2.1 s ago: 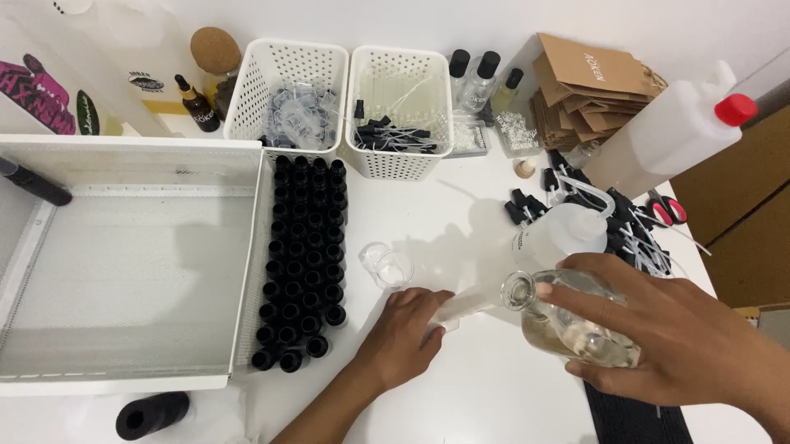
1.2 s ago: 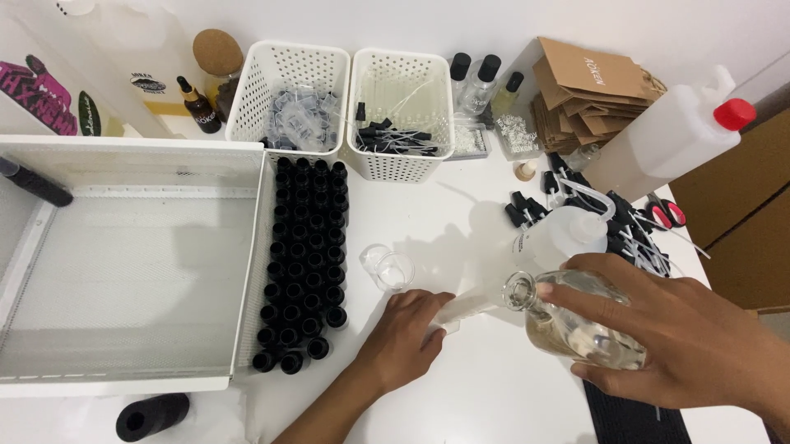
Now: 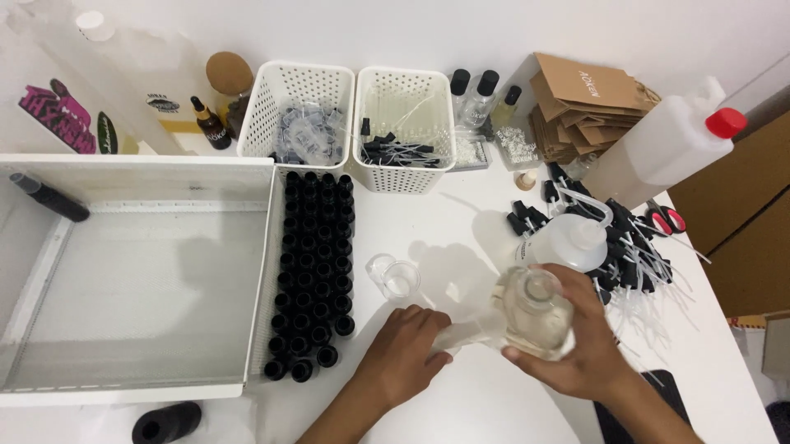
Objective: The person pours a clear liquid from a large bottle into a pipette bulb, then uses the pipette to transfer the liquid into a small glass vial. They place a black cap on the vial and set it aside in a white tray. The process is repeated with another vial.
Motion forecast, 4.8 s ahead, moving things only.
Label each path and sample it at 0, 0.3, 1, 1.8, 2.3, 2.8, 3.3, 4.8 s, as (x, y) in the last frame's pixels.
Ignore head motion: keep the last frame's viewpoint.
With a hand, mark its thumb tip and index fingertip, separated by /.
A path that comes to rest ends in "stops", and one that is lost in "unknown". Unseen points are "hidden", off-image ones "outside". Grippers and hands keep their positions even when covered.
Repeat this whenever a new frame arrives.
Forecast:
clear glass bottle: (535, 313) (492, 271) (478, 208) stops
plastic squeeze wash bottle: (565, 245) (565, 245) (565, 245) (565, 245) (569, 249) (610, 360) (615, 366) (632, 370)
plastic graduated cylinder: (470, 333) (464, 337) (472, 318) (464, 321) (469, 311) stops
left hand: (447, 357)/(449, 329) (446, 362)/(443, 337) (455, 345)/(455, 317) stops
right hand: (506, 352)/(534, 281) (470, 307)/(518, 245) (457, 232)/(508, 188) (542, 308)/(570, 286) (540, 269)/(599, 229) (586, 407)/(622, 315) (593, 408)/(635, 321) (607, 417)/(655, 322)

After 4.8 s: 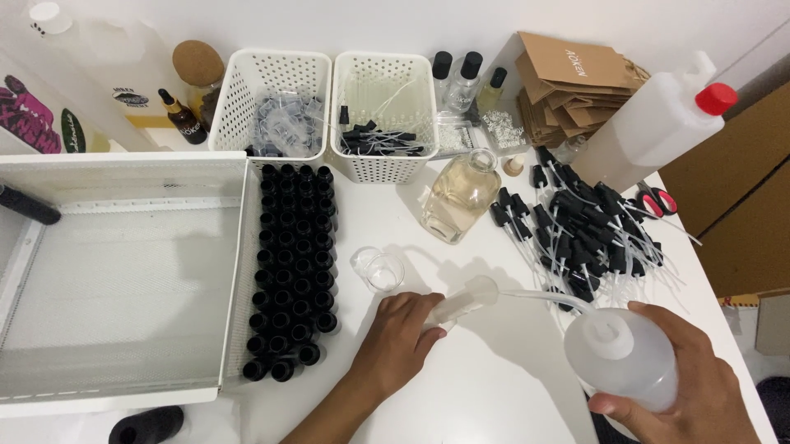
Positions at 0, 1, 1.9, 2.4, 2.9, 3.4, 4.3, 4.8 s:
plastic squeeze wash bottle: (620, 358) (619, 359) (619, 359) (618, 358) (617, 358) (615, 356) (611, 352) (535, 269)
right hand: (594, 406)/(643, 308) (595, 405)/(643, 306) (594, 403)/(640, 305) (594, 403)/(637, 305) (594, 402)/(637, 304) (591, 400)/(633, 304) (598, 407)/(628, 305) (525, 293)/(569, 234)

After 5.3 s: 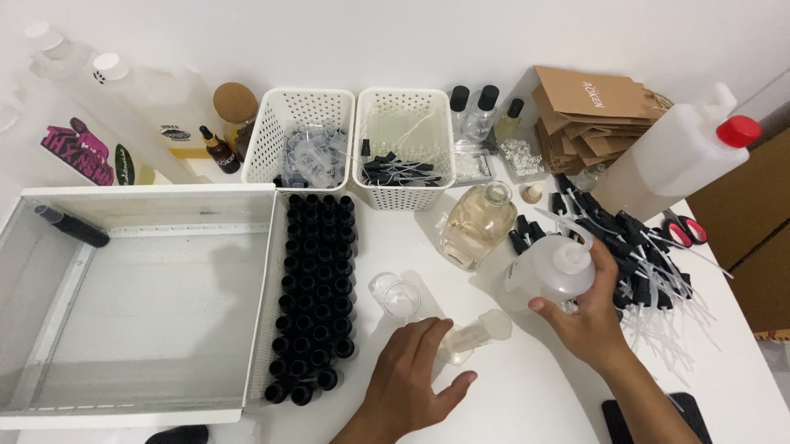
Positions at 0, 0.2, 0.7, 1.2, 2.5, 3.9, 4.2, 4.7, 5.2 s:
plastic graduated cylinder: (475, 335) (475, 335) (475, 335) (560, 343) (573, 348) (541, 347) stops
small glass beaker: (395, 295) (395, 295) (395, 295) (395, 298) (431, 322) (460, 342) stops
left hand: (472, 373)/(449, 323) (462, 364)/(445, 327) (421, 327)/(397, 297) (412, 321)/(374, 287) (445, 343)/(426, 304) (463, 360)/(449, 322) stops
right hand: (537, 307)/(592, 242) (603, 317)/(662, 300) (468, 356)/(471, 315) (562, 357)/(543, 332) (557, 368)/(548, 330) (558, 371)/(553, 342) stops

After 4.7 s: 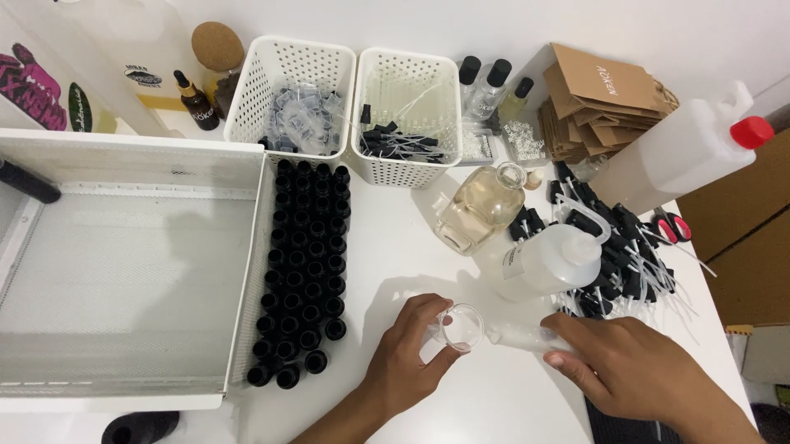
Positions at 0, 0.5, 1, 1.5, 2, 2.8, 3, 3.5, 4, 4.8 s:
plastic graduated cylinder: (537, 337) (537, 336) (541, 336) (543, 335) (543, 335) (547, 335) (549, 336) (557, 335) (552, 338) (519, 343)
right hand: (552, 358)/(547, 331) (552, 358)/(548, 332) (556, 357)/(551, 328) (561, 356)/(554, 326) (562, 356)/(555, 325) (566, 357)/(562, 327) (572, 358)/(563, 324) (578, 357)/(575, 325) (574, 361)/(565, 322) (528, 365)/(552, 359)

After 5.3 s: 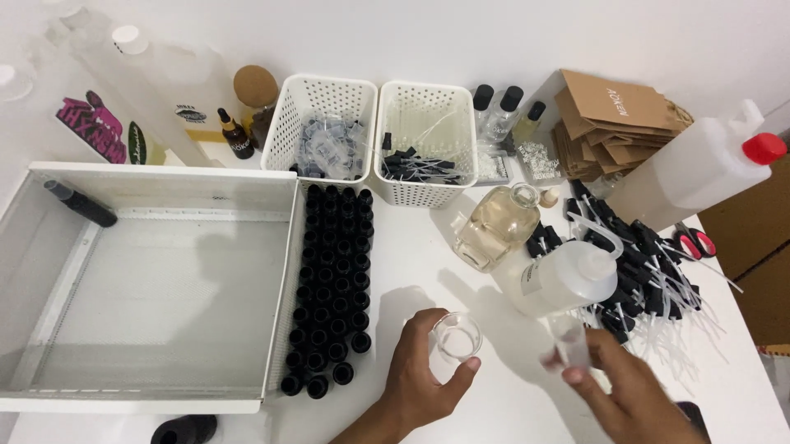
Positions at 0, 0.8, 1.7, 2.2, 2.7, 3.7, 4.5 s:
plastic graduated cylinder: (571, 349) (467, 246) stops
small glass beaker: (454, 339) (453, 356) (514, 340) (528, 346) (528, 350) (514, 359) (509, 344)
small black vial: (359, 342) (359, 342) (359, 342) (359, 342) (359, 342) hidden (421, 345)
left hand: (471, 362)/(446, 314) (475, 380)/(449, 329) (483, 380)/(478, 323) (451, 339)/(465, 324) (481, 371)/(504, 362) (367, 360)/(365, 353) (429, 367)/(431, 340)
right hand: (566, 370)/(558, 347) (468, 257)/(474, 244) (497, 354)/(516, 319) (512, 366)/(527, 323) (510, 372)/(522, 328) (499, 383)/(509, 338) (491, 368)/(503, 328)

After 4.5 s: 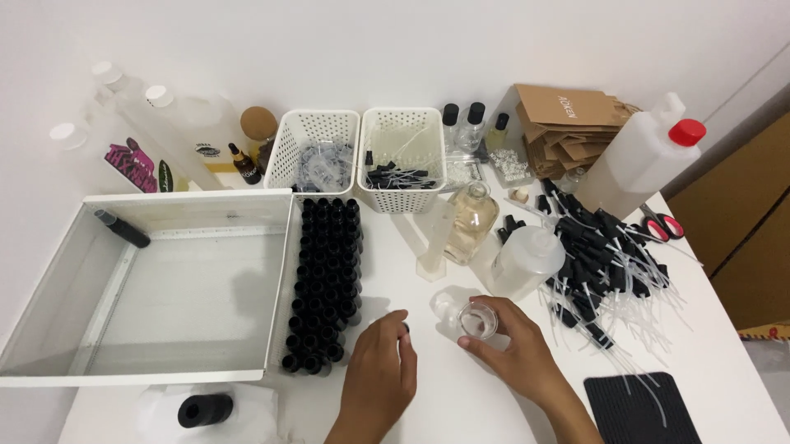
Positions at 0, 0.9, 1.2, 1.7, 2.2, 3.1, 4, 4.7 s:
small glass beaker: (476, 321) (477, 315) (473, 317) (496, 306) (485, 302) (468, 300) (463, 298) (460, 298)
small black vial: (404, 329) (398, 321) (408, 309) (425, 305) (435, 311) stops
left hand: (403, 340)/(405, 318) (402, 325)/(406, 311) (415, 315)/(412, 299) (419, 314)/(425, 287) (432, 322)/(429, 290) (432, 320)/(439, 298) stops
right hand: (461, 342)/(471, 307) (464, 335)/(472, 300) (461, 340)/(466, 301) (488, 330)/(506, 286) (487, 320)/(492, 277) (478, 315)/(467, 283) (474, 312)/(460, 278) (475, 311)/(458, 279)

